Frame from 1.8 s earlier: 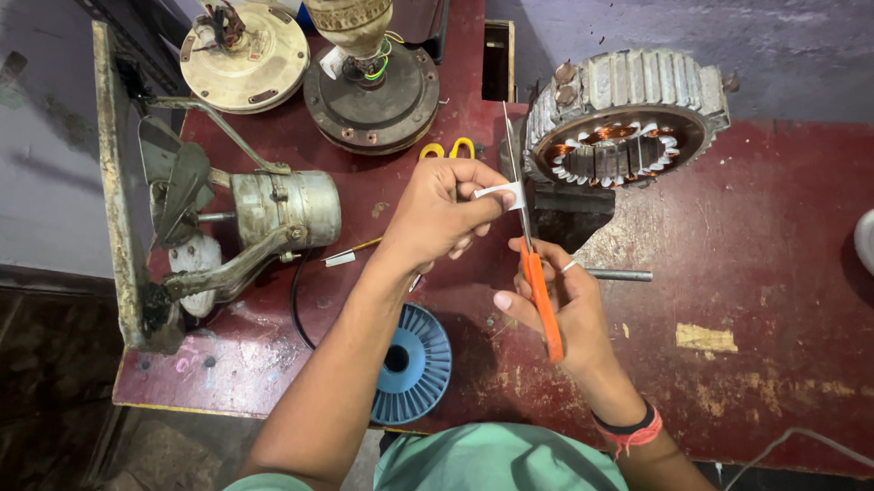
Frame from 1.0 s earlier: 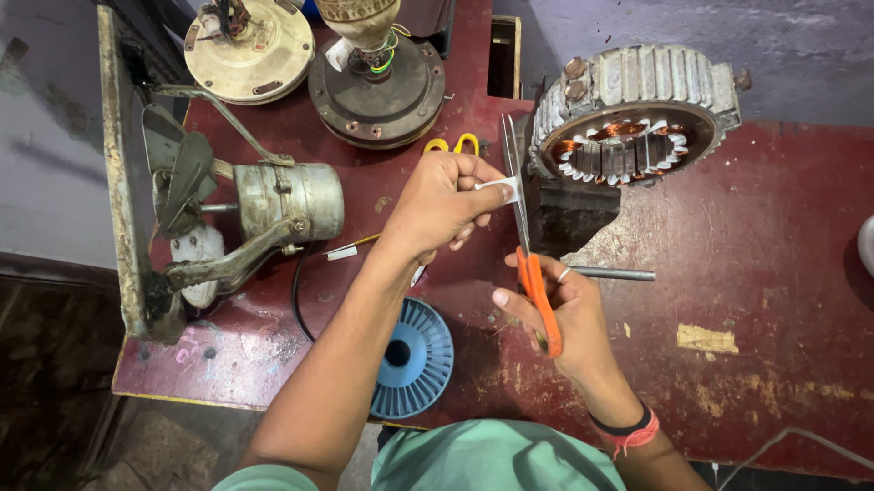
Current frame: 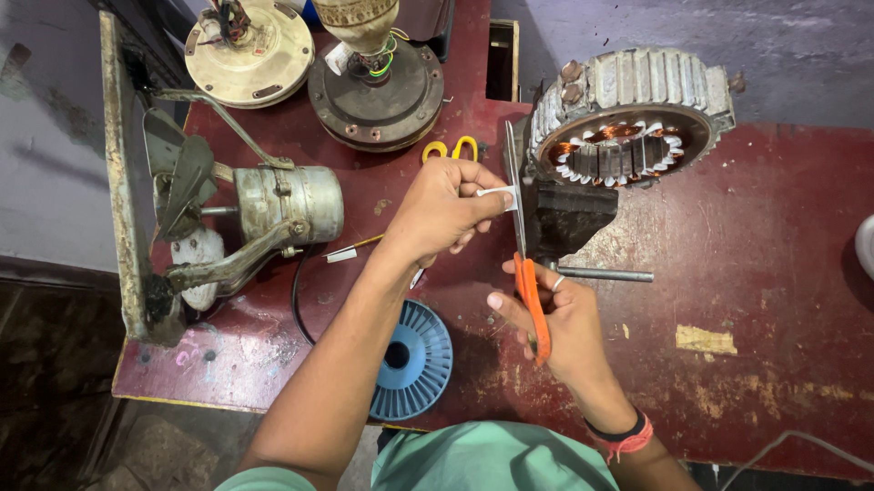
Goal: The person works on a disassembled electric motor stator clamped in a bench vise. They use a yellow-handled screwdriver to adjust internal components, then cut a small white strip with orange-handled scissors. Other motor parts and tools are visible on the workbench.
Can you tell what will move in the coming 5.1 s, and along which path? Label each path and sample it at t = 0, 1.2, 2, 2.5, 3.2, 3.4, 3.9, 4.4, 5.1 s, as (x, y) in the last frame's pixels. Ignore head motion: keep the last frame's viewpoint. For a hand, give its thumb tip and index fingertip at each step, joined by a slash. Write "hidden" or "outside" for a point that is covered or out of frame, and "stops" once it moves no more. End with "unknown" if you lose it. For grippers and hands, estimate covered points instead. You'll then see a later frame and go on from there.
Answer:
orange-handled scissors: (522, 250) (529, 237) (525, 236) (524, 232) (525, 235) (524, 235) (523, 236) (523, 241) (528, 234)
small white insulation strip: (500, 195) (503, 170) (501, 171) (500, 175) (504, 178) (503, 177) (503, 180) (505, 181) (511, 189)
left hand: (510, 197)/(507, 203) (502, 178)/(483, 174) (507, 176)/(482, 181) (509, 174)/(473, 165) (514, 179)/(473, 178) (513, 178)/(472, 177) (513, 180)/(472, 181) (514, 182)/(467, 185) (520, 192)/(473, 193)
right hand: (494, 299)/(506, 271) (494, 297)/(516, 247) (498, 289)/(507, 257) (497, 288)/(500, 255) (496, 287)/(502, 262) (494, 287)/(502, 265) (492, 288)/(504, 270) (489, 288)/(500, 268) (492, 282)/(503, 263)

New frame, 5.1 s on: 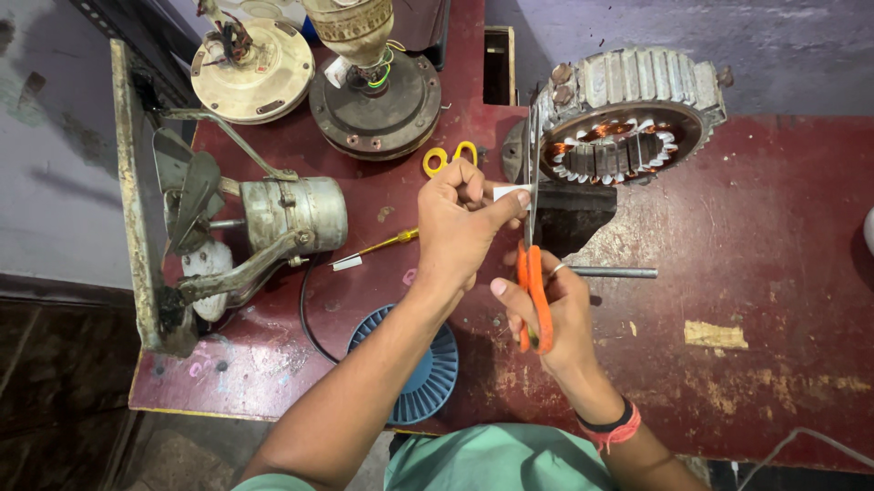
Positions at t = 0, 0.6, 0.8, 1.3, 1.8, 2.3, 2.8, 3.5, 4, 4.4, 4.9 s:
small white insulation strip: (512, 192) (514, 193) (514, 192) (501, 181) (509, 169) (512, 180) stops
left hand: (521, 195)/(475, 198) (522, 194)/(473, 201) (522, 195)/(472, 202) (512, 184)/(474, 183) (505, 174)/(501, 149) (510, 182)/(502, 163) (512, 186)/(503, 164) (512, 185)/(503, 165) (513, 184)/(504, 165) (513, 184)/(505, 165) (504, 181)/(502, 163)
right hand: (497, 284)/(508, 265) (497, 282)/(508, 267) (496, 281)/(508, 268) (506, 291)/(519, 262) (502, 301)/(507, 268) (499, 294)/(501, 264) (502, 294)/(505, 269) (498, 294)/(504, 273) stops

